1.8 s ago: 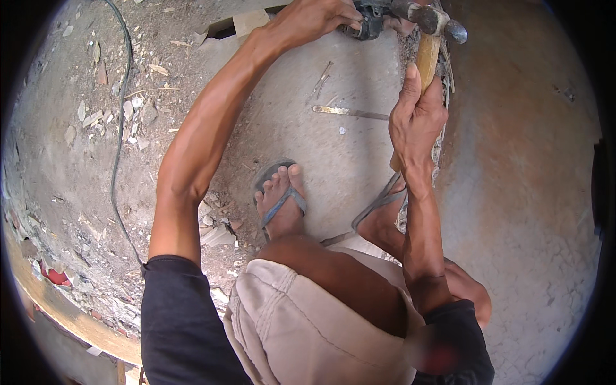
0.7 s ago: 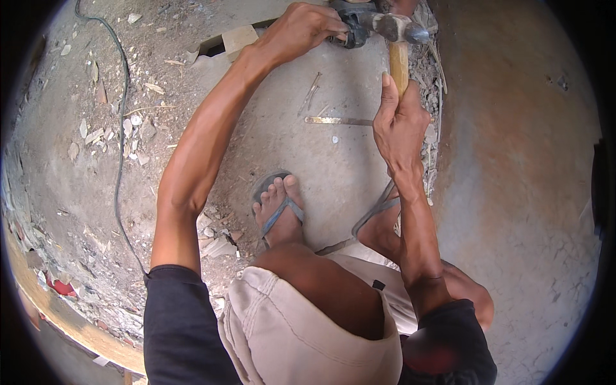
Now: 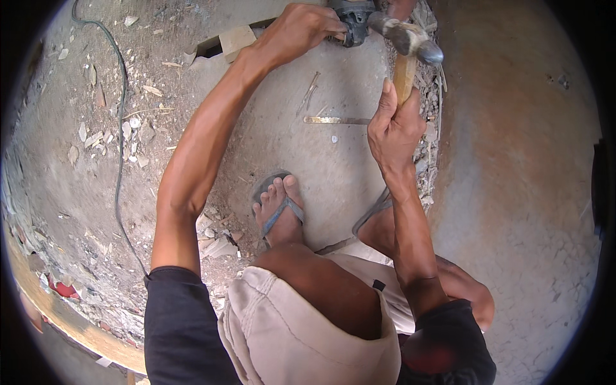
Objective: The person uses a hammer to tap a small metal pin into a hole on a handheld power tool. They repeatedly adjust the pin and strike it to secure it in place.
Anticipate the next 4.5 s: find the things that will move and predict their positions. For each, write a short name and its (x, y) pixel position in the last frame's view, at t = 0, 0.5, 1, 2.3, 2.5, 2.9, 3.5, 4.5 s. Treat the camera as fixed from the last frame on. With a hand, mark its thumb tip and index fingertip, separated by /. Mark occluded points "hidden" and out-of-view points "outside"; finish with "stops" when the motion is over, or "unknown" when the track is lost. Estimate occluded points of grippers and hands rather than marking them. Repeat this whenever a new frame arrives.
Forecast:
ball-peen hammer with wooden handle: (404, 77) (396, 79) (468, 50) (419, 54) (416, 49) (395, 45) (400, 43) (402, 49)
small metal pin: hidden (328, 36) (337, 39) (313, 19) (319, 19) (327, 22) stops
left hand: (324, 32)/(340, 27) (324, 44)/(330, 29) (340, 44)/(341, 32) (320, 26)/(318, 24) (319, 25)/(319, 22) (321, 30)/(328, 23) (319, 33)/(328, 24) (318, 34)/(327, 25)
right hand: (381, 83)/(389, 96) (384, 88)/(386, 105) (467, 68)/(477, 86) (415, 72)/(414, 89) (411, 68)/(414, 82) (396, 62)/(405, 71) (392, 60)/(405, 60) (388, 64)/(402, 66)

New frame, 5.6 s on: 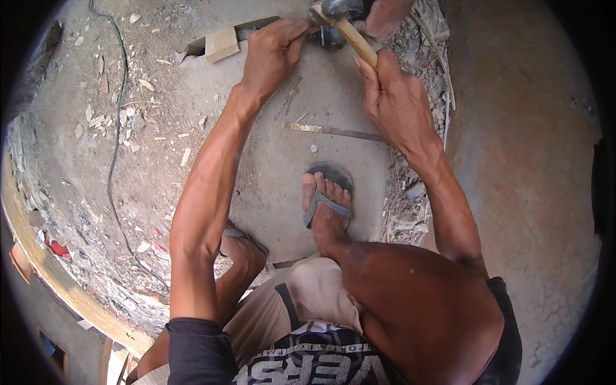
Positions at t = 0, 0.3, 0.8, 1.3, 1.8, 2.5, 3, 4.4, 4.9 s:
ball-peen hammer with wooden handle: (363, 48) (363, 48) (391, 56) (360, 46) (377, 52) (389, 55) (376, 55) (363, 39) (363, 43)
small metal pin: hidden hidden (314, 21) (314, 21) (314, 20) (303, 21) (300, 19) hidden hidden
right hand: (360, 67)/(379, 69) (361, 65)/(380, 69) (363, 66)/(380, 71) (359, 65)/(378, 69) (361, 64)/(378, 65) (376, 74)/(388, 84) (368, 74)/(381, 85) (357, 55)/(376, 65) (358, 59)/(378, 70)

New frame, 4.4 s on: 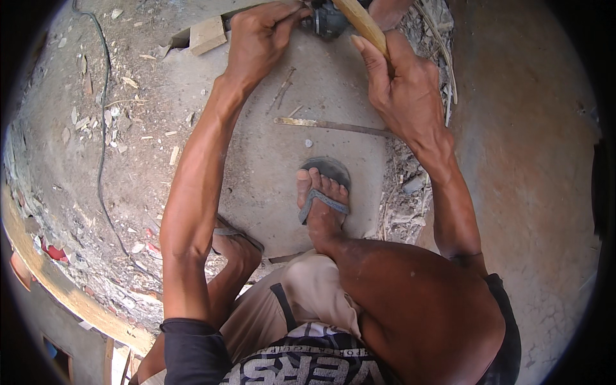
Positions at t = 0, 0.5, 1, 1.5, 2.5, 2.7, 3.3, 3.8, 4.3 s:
ball-peen hammer with wooden handle: (368, 29) (367, 35) (363, 32) (379, 32) (387, 39) (387, 36) (392, 40) (374, 116) (401, 122)
small metal pin: hidden hidden (308, 9) (308, 6) (306, 3) (304, 1) (298, 4) (296, 6) (303, 12)
left hand: (296, 15)/(307, 7) (289, 21)/(302, 11) (292, 20)/(307, 10) (297, 19)/(307, 10) (296, 13)/(301, 2) (295, 13)/(299, 3) (298, 14)/(302, 6) (297, 14)/(298, 11) (311, 17)/(314, 20)
right hand: (358, 46)/(379, 57) (360, 50)/(382, 63) (362, 53)/(382, 53) (362, 50)/(382, 55) (372, 54)/(386, 67) (371, 54)/(383, 66) (379, 57)/(393, 73) (376, 128)/(381, 110) (343, 44)/(349, 29)

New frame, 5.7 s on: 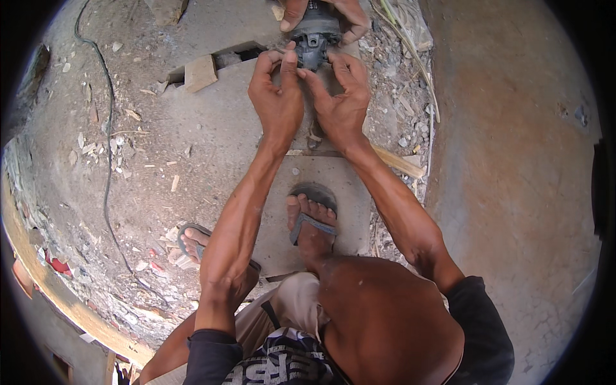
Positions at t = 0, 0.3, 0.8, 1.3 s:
small metal pin: (284, 51) (239, 55) hidden hidden
left hand: (289, 54)/(293, 62) (255, 55)/(260, 58) (286, 63)/(283, 58) (290, 62)/(291, 55)

